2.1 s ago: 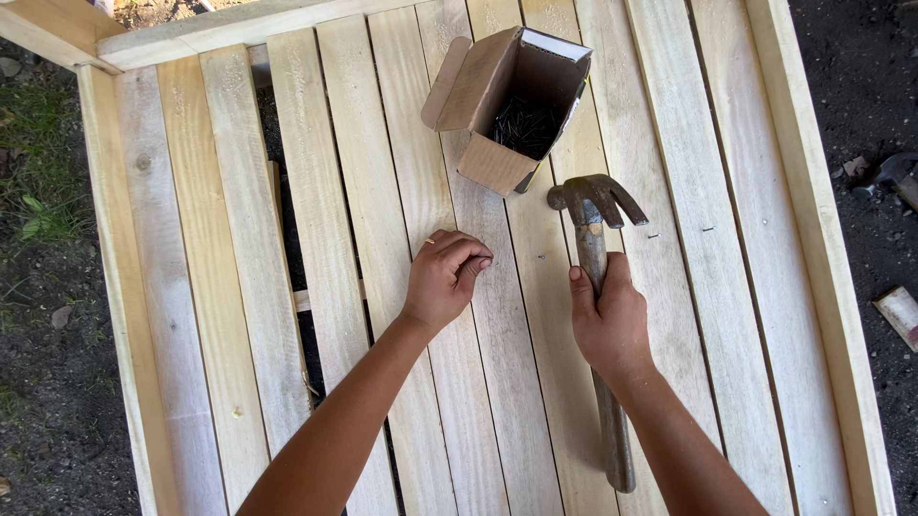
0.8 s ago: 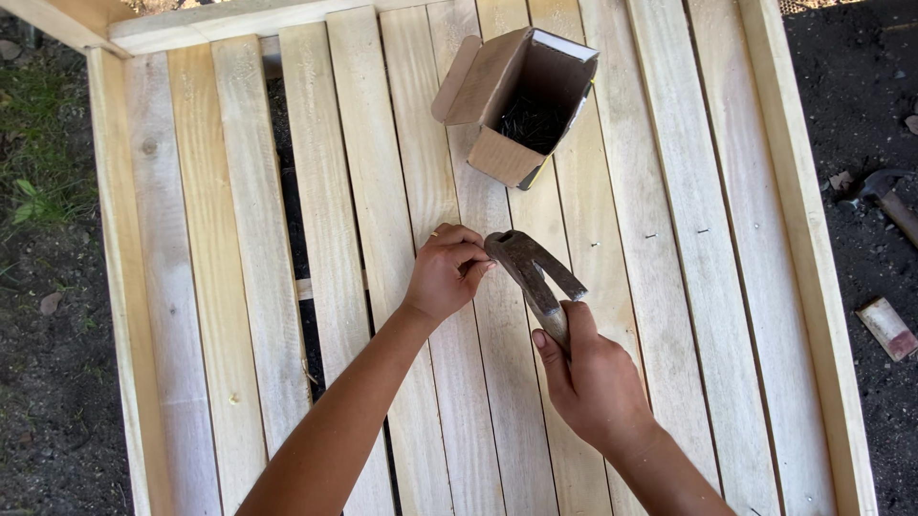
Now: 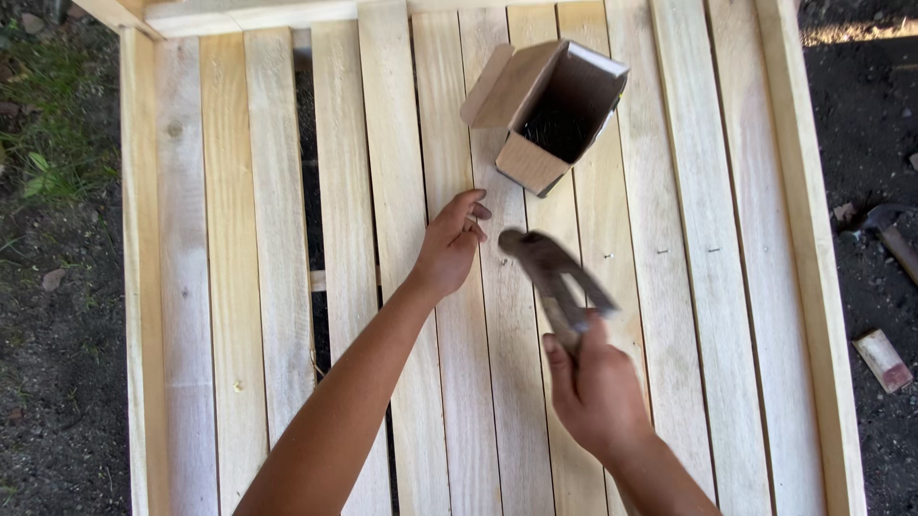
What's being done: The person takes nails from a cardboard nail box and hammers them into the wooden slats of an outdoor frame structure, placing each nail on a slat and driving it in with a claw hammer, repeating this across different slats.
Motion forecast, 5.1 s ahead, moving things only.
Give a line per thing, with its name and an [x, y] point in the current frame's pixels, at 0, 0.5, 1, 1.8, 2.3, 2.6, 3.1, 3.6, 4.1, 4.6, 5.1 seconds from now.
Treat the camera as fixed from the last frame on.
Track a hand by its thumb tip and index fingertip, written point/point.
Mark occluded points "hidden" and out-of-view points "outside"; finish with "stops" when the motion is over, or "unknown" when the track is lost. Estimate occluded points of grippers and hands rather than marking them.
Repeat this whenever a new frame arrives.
claw hammer with wooden handle: [577, 341] [587, 301] [573, 310] [577, 295] [541, 287] [532, 271] [530, 270] [522, 279] [521, 277] [519, 278] [596, 333]
small dark nail: hidden hidden hidden [400, 219] [416, 233] [424, 239] [435, 249] [437, 252] [453, 266] stops
left hand: [464, 235]/[480, 196] [530, 132]/[544, 124] [565, 127]/[569, 103] [400, 216]/[400, 201] [400, 255]/[408, 260] [412, 258]/[415, 259] [445, 253]/[445, 240] [437, 255]/[438, 249] [454, 264]/[450, 261] [455, 270]/[449, 268] [456, 271]/[450, 234]
right hand: [548, 333]/[569, 327] [570, 269]/[585, 283] [554, 283]/[574, 292] [559, 267]/[578, 274] [514, 282]/[536, 279] [499, 249]/[526, 249] [504, 251]/[531, 250] [498, 261]/[523, 258] [494, 261]/[519, 260] [494, 262]/[519, 258] [561, 319]/[582, 327]

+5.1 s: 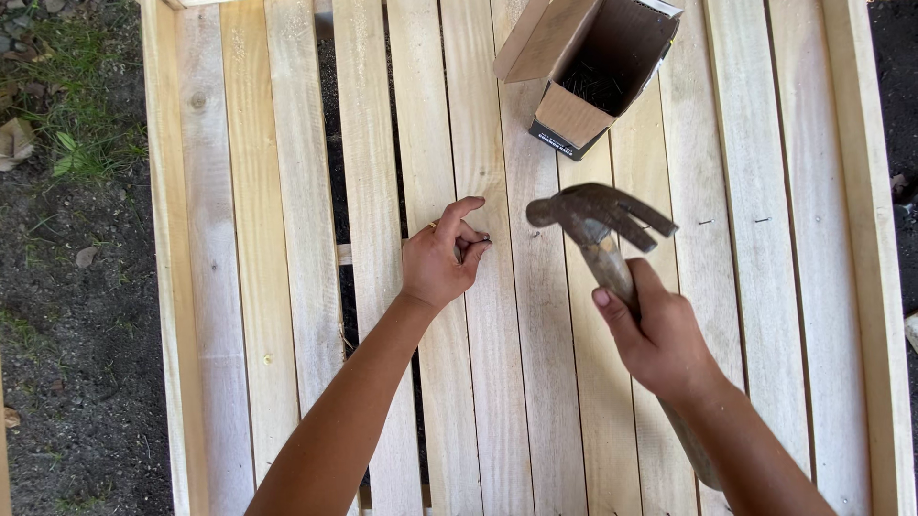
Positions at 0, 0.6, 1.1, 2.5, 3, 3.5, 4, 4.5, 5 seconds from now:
claw hammer with wooden handle: [634, 307] [590, 310] [583, 306] [615, 197] [622, 239] [619, 248] [585, 234] [536, 195] [558, 169]
small dark nail: [486, 238] [488, 238] [458, 215] stops
left hand: [483, 244]/[479, 205] [486, 241]/[479, 209] [473, 244]/[473, 203] [487, 206]/[451, 143] [490, 245]/[499, 197] [485, 235]/[485, 199] [511, 143]/[532, 116] [576, 135]/[574, 134] [529, 63]/[524, 62]
right hand: [597, 292]/[618, 301] [565, 309]/[586, 305] [558, 302]/[580, 299] [578, 200]/[608, 198] [594, 247]/[632, 271] [595, 252]/[640, 277] [564, 235]/[571, 216] [508, 223]/[508, 204] [492, 157]/[501, 140]

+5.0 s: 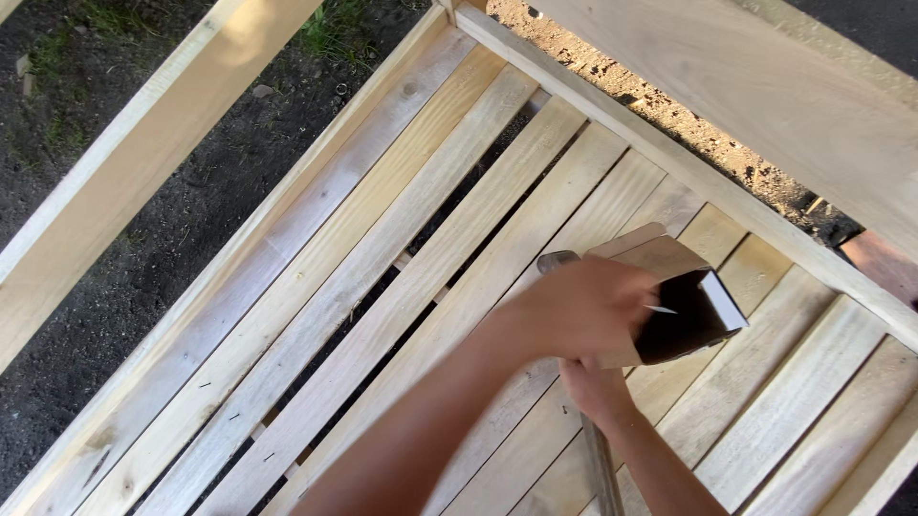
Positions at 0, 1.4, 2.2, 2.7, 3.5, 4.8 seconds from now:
claw hammer with wooden handle: [588, 394] [559, 352] [559, 364] [537, 372] [521, 370] [689, 362]
open cardboard nail box: [671, 298] [671, 298] [671, 298] [671, 298] [671, 298] [611, 212]
small dark nail: [660, 308] [464, 309] [467, 310] [468, 313] [466, 314] hidden
left hand: [630, 321]/[629, 312] [464, 306]/[463, 304] [465, 308]/[464, 308] [468, 310]/[447, 298] [430, 333]/[425, 299] [620, 247]/[623, 234]
right hand: [553, 340]/[572, 331] [526, 347]/[536, 338] [522, 362]/[536, 350] [513, 371]/[529, 357] [500, 368]/[521, 353] [662, 350]/[669, 322]

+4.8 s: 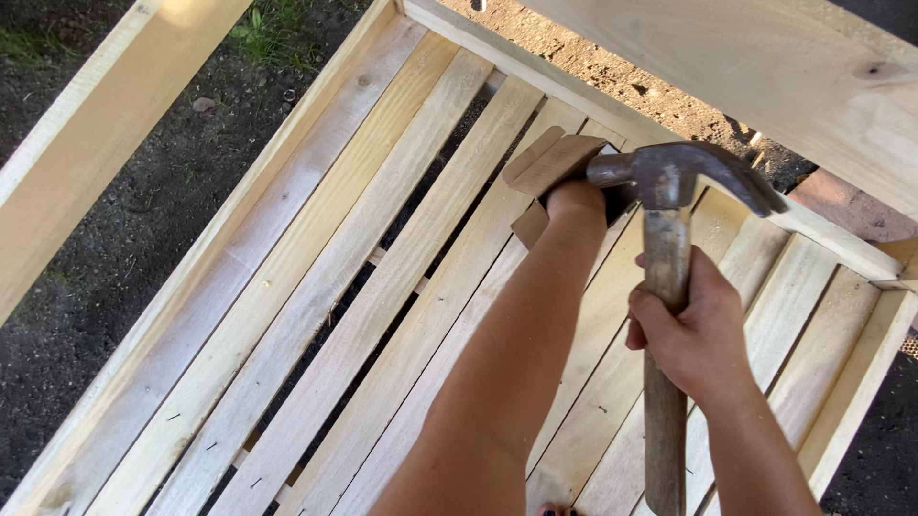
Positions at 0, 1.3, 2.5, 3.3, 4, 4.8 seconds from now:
claw hammer with wooden handle: [666, 301] [534, 217] [493, 274] [504, 276] [493, 294] [483, 294]
small dark nail: hidden [477, 201] [387, 254] [404, 264] stops
left hand: [584, 216]/[584, 204] [468, 199]/[457, 166] [386, 251]/[384, 251] [400, 261]/[401, 265] [407, 268]/[406, 267] [403, 273]/[402, 262]
right hand: [640, 294]/[642, 267] [488, 205]/[500, 180] [452, 258]/[467, 261] [465, 259]/[480, 263] [466, 298]/[478, 280] [459, 299]/[478, 283]

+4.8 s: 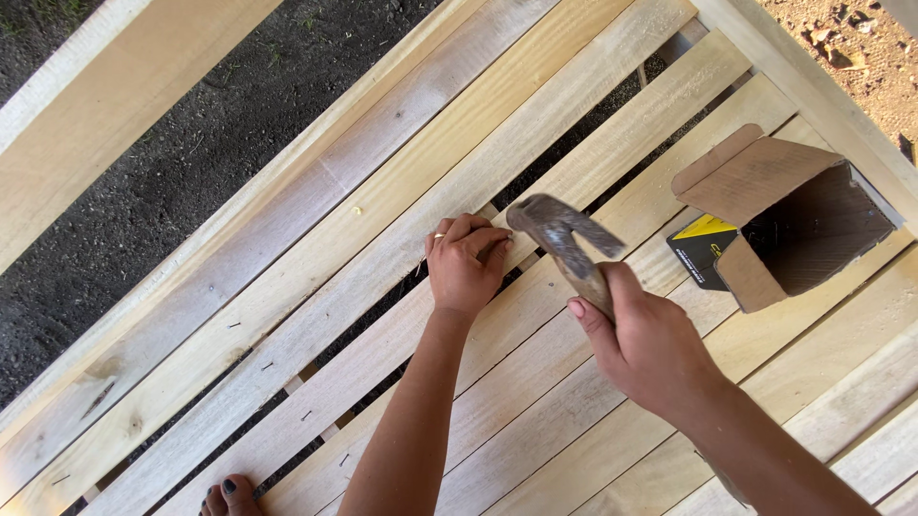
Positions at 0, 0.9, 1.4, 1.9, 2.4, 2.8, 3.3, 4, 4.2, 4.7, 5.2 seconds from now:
claw hammer with wooden handle: [608, 307] [626, 253] [601, 74] [644, 133] [654, 141] [669, 126] [719, 178] [798, 163] [798, 165] [816, 159] [910, 66]
left hand: [499, 245]/[502, 233] [458, 207]/[460, 183] outside [503, 31]/outside [474, 26]/outside [437, 62]/outside [479, 65]/outside [512, 89]/outside [508, 95]/outside [546, 51]/outside outside
right hand: [581, 306]/[600, 289] [572, 207]/[595, 210] [541, 54]/[596, 43] [583, 64]/[630, 75] [586, 85]/[634, 90] [578, 107]/[610, 80] [655, 144]/[700, 143] [685, 161]/[734, 104] [687, 158]/[725, 112] [711, 127]/[760, 89] [824, 10]/outside

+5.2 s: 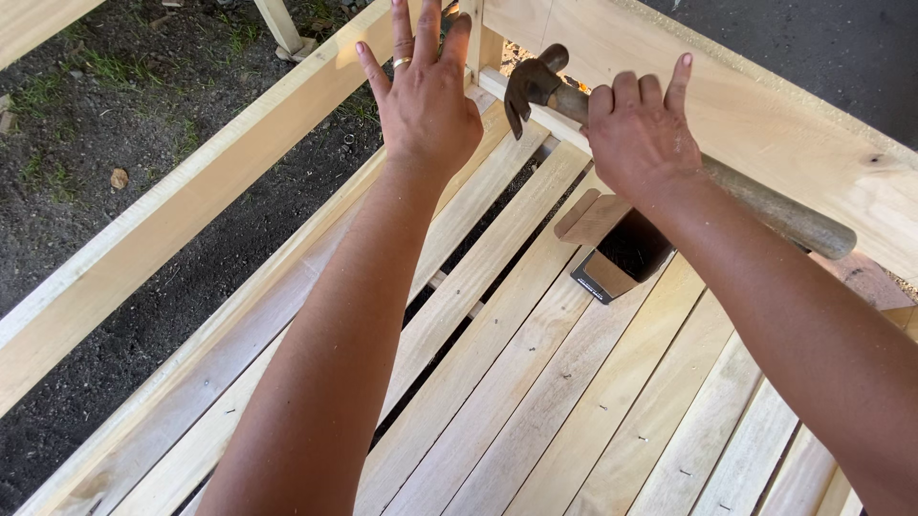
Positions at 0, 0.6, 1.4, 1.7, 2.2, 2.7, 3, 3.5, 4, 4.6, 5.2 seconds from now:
claw hammer with wooden handle: [654, 151] [685, 110] [680, 96] [671, 140] [686, 224] [722, 295] [709, 286] [702, 253] [569, 295] [575, 282] [575, 282]
left hand: [448, 100]/[458, 23] [443, 22]/outside outside [446, 60]/outside [506, 179]/[533, 119] [610, 291]/[606, 287] [605, 285]/[603, 273] [638, 278]/[625, 269] [395, 315]/[382, 284] [409, 319]/[406, 310] [393, 317]/[388, 312]
right hand: [601, 129]/[617, 108] [635, 81]/[645, 66] [632, 52]/[658, 33] [616, 104]/[646, 84] [627, 184]/[655, 187] [694, 245]/[715, 255] [679, 244]/[693, 256] [686, 213]/[690, 230] [527, 274]/[535, 256] [491, 261]/[477, 240] [430, 248]/[422, 237]

